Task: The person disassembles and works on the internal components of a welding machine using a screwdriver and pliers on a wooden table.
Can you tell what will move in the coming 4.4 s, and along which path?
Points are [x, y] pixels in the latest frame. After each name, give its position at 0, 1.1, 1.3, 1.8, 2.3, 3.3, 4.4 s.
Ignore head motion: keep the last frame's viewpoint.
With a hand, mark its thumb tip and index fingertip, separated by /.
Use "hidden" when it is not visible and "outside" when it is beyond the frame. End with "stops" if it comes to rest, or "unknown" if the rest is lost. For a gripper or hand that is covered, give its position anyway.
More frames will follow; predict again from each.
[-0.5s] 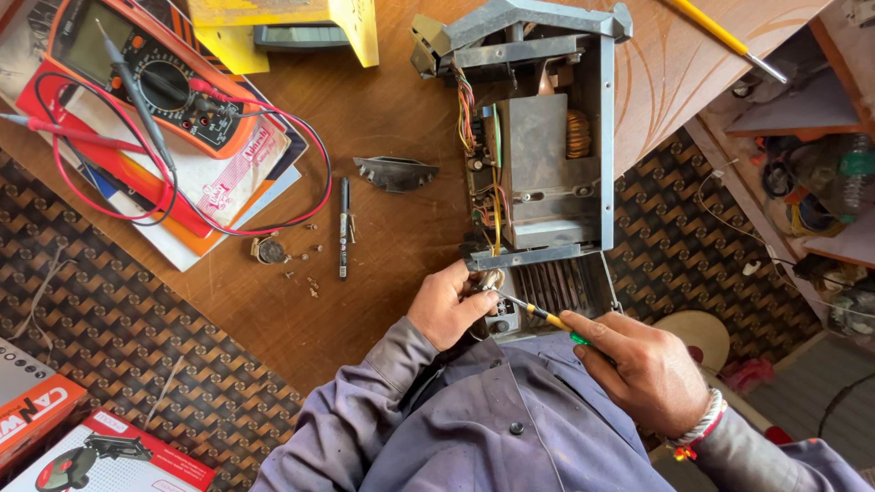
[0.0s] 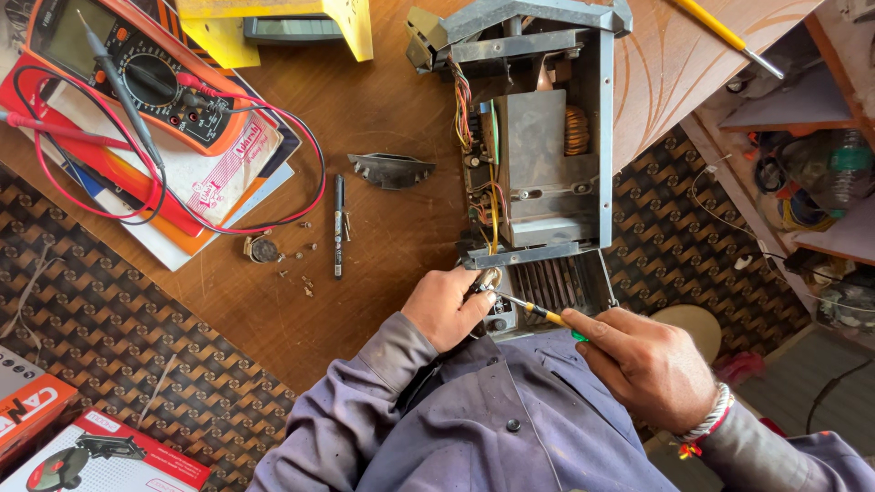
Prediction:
green-handled screwdriver with yellow shaft: [561, 321] [559, 306] [580, 325] [564, 330] [568, 332] [588, 290] [542, 245]
open welding machine: [536, 168] [540, 167] [539, 171] [544, 173] [544, 171] [538, 157] [548, 140]
left hand: [494, 295]/[491, 279] [518, 292]/[496, 288] [518, 298]/[501, 289] [509, 300]/[494, 290] [509, 294]/[492, 289] [510, 287]/[494, 286] [520, 279]/[502, 272]
right hand: [582, 353]/[566, 315] [572, 338]/[555, 295] [599, 355]/[581, 310] [582, 356]/[565, 316] [585, 358]/[570, 318] [611, 313]/[596, 285] [638, 210]/[601, 235]

